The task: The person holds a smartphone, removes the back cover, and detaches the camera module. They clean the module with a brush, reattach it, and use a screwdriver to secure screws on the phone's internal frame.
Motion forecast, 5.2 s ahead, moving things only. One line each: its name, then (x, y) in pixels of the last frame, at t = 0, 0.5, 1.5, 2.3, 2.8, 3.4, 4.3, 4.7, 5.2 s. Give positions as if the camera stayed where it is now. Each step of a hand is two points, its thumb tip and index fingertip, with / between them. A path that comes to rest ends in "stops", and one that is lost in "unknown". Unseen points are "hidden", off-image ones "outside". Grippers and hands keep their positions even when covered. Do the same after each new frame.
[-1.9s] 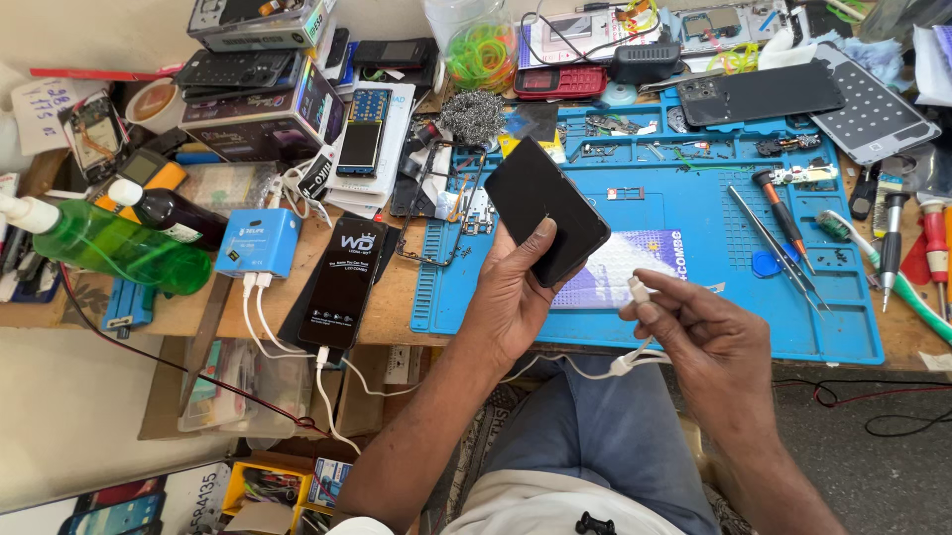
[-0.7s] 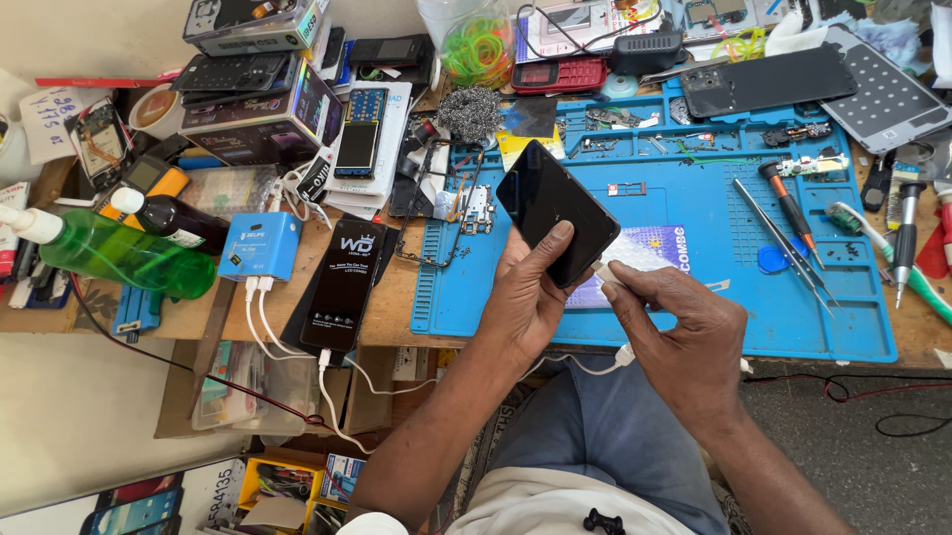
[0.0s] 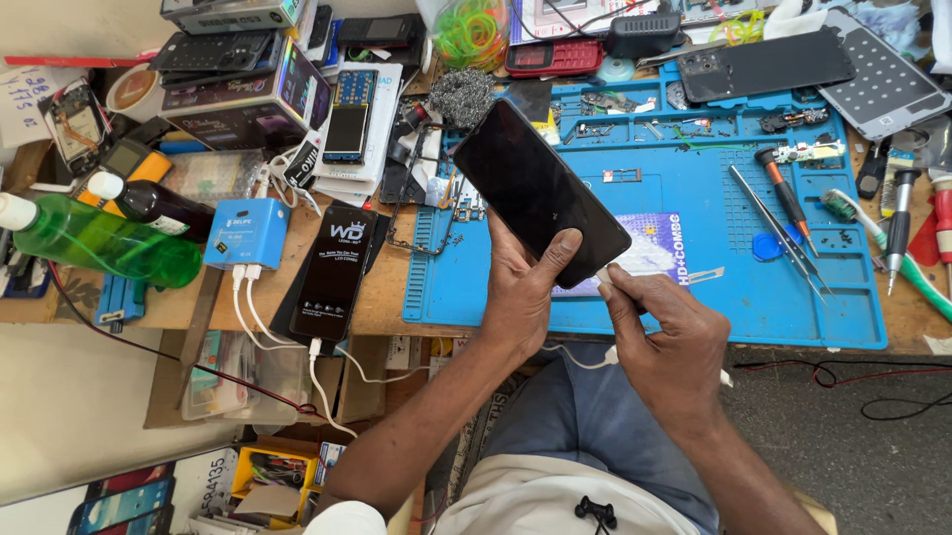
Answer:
black smartphone with open back: (541, 193) (591, 215) (608, 241) (613, 232) (602, 215) (606, 220) (603, 223) (580, 219) (619, 231)
white multi-head charging cable: (610, 357) (566, 368) (566, 390) (555, 385) (547, 362) (564, 355) (560, 367) (554, 377) (571, 382)
left hand: (576, 238)/(508, 170) (570, 230)/(581, 201) (595, 210)/(605, 194) (576, 214)/(590, 194) (571, 259)/(569, 250) (577, 267)/(578, 247) (580, 267)/(591, 242) (562, 258)/(584, 234) (599, 275)/(616, 242)
right hand: (605, 287)/(610, 268) (617, 281)/(616, 259) (622, 294)/(620, 270) (624, 280)/(629, 267) (613, 273)/(616, 256) (615, 268)/(612, 249) (608, 269)/(608, 248) (630, 320)/(633, 299) (641, 288)/(644, 255)

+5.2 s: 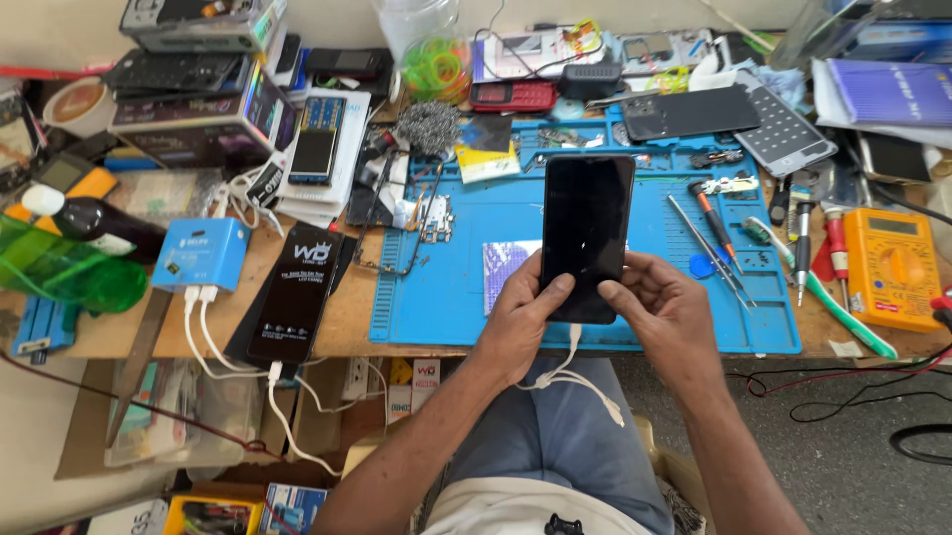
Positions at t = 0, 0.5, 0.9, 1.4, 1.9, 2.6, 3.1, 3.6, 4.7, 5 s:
black smartphone with open back: (585, 238) (565, 252) (576, 261) (561, 264) (580, 227) (570, 216) stops
left hand: (568, 277)/(582, 248) (545, 250)/(554, 223) (552, 259)/(562, 232) (542, 218)/(553, 200) (540, 255)/(569, 239) (522, 241)/(556, 231) stops
right hand: (605, 289)/(607, 260) (581, 295)/(582, 271) (597, 269)/(597, 246) (581, 284)/(579, 268) (596, 252)/(590, 240) (585, 275)/(582, 251) stops

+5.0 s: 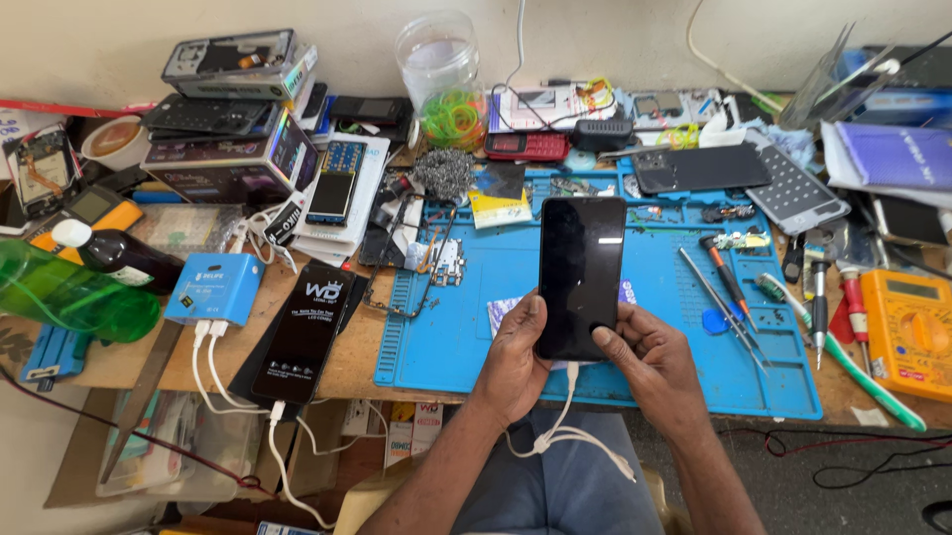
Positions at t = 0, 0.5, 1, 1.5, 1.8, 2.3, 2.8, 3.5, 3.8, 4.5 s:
black smartphone with open back: (580, 278) (577, 278) (579, 277) (578, 279) (577, 280) (575, 279) (575, 279) (579, 276) (589, 302) (595, 471)
white multi-head charging cable: (543, 441) (542, 441) (542, 439) (540, 440) (541, 442) (541, 442) (541, 441) (541, 451) (551, 479) outside
left hand: (534, 298)/(566, 295) (534, 302)/(563, 293) (531, 302)/(561, 297) (530, 303)/(559, 294) (530, 304)/(559, 296) (532, 303)/(560, 296) (531, 302)/(559, 296) (533, 299)/(565, 292) (540, 319)/(576, 312) (533, 471)/(569, 455)
right hand: (597, 334)/(590, 312) (595, 334)/(589, 310) (595, 335)/(590, 315) (594, 336)/(589, 314) (594, 336)/(588, 313) (593, 336)/(586, 313) (593, 335)/(587, 312) (596, 334)/(589, 310) (605, 361)/(598, 335) (608, 520)/(601, 482)

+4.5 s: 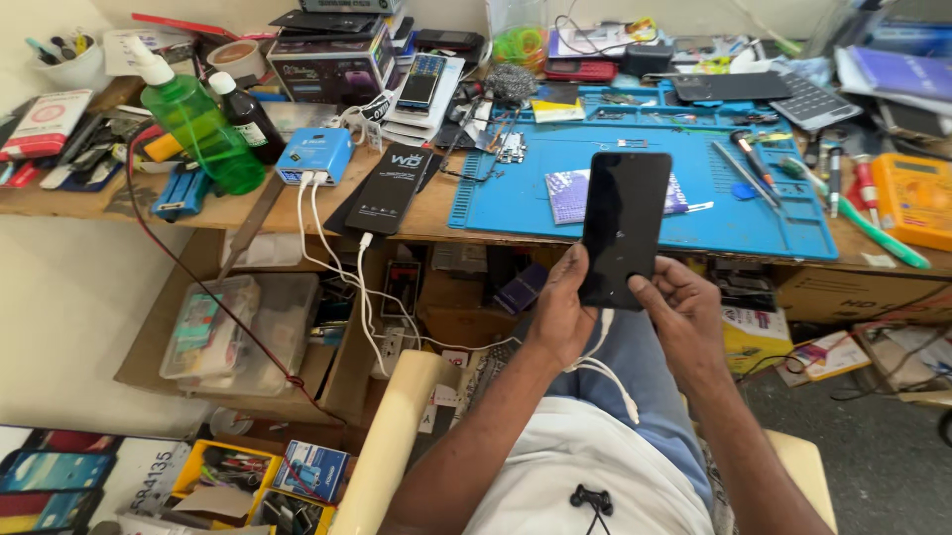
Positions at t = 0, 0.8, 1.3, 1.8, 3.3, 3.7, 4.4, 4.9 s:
black smartphone with open back: (623, 230) (584, 237) (610, 199) (576, 168) (581, 130) stops
white multi-head charging cable: (583, 361) (577, 380) (577, 351) hidden hidden hidden hidden hidden
black plastic phone frame: (476, 149) (476, 149) (476, 149) (476, 149) (467, 129) (562, 109) (608, 153) (603, 136)
left hand: (573, 249)/(601, 239) (575, 269)/(588, 249) (612, 238)/(612, 216) (557, 179)/(545, 172) (457, 147)/(463, 135) (517, 144)/(513, 136) (543, 137)/(542, 131) (615, 183)/(600, 173)
right hand: (631, 280)/(626, 259) (624, 326)/(614, 316) (604, 307)/(596, 302) (597, 217)/(603, 185) (611, 158)/(598, 127) (594, 112)/(597, 61) (672, 115)/(696, 81) (597, 162)/(633, 100)

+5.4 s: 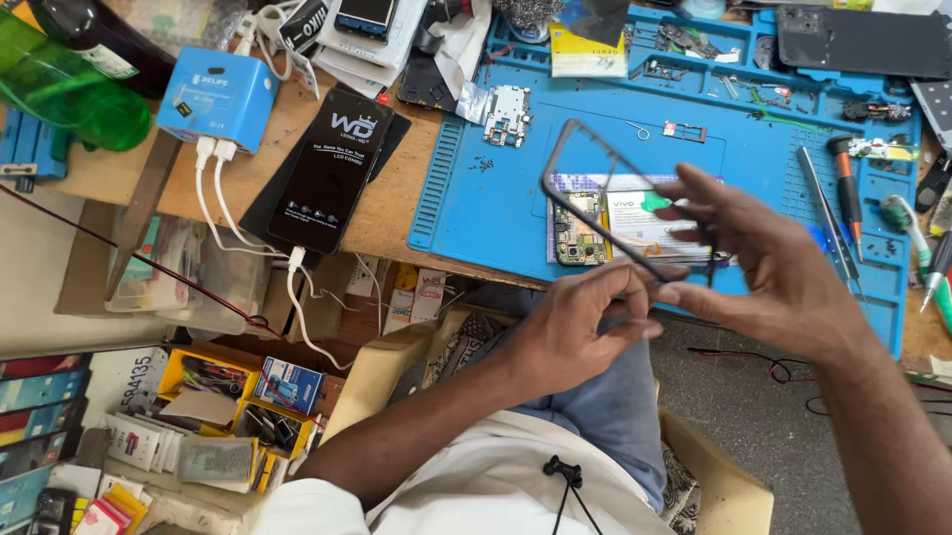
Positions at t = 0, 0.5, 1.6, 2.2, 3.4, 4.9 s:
left hand: (660, 328)/(634, 313) (561, 275)/(553, 148) (552, 274)/(541, 176) (573, 284)/(584, 179) (550, 270)/(591, 231) (553, 269)/(602, 238)
right hand: (669, 296)/(686, 164) (679, 274)/(663, 149) (632, 241)/(633, 232) (624, 245)/(655, 242) (623, 245)/(633, 230) (623, 243)/(637, 231)

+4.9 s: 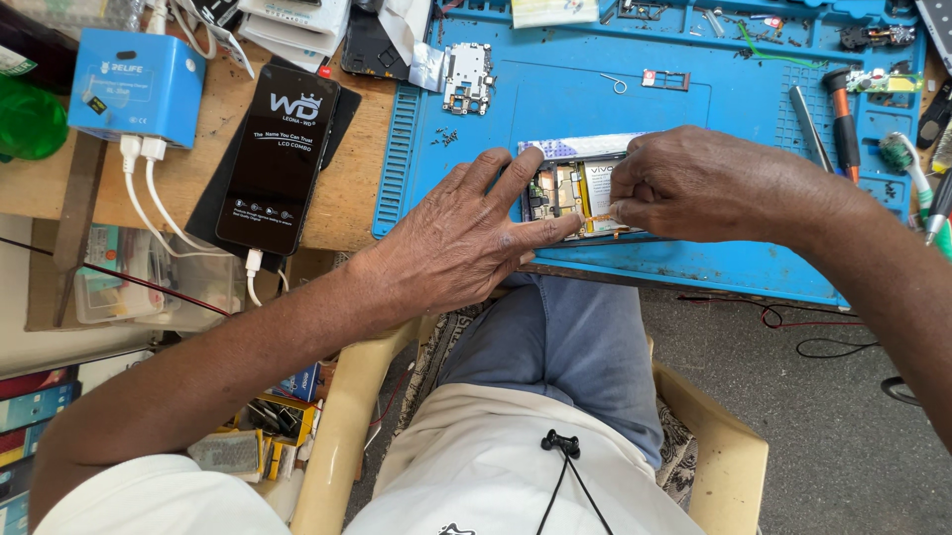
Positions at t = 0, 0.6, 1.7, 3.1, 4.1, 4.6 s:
black smartphone with open back: (602, 199) (619, 198) (642, 218) stops
black plastic phone frame: (607, 201) (619, 200) (642, 221) stops
silver and black motherboard cover plate: (466, 77) (466, 77) (480, 76) (575, 127) (524, 86) (624, 182)
left hand: (532, 255)/(583, 218) (534, 250)/(562, 175) (492, 73)/(498, 18) (570, 100)/(574, 81) (539, 73)/(519, 20) (620, 171)/(639, 121)
right hand: (607, 218)/(624, 202) (624, 257)/(617, 143) (680, 287)/(680, 148) (668, 87)/(642, 112) (921, 136)/(932, 108) outside

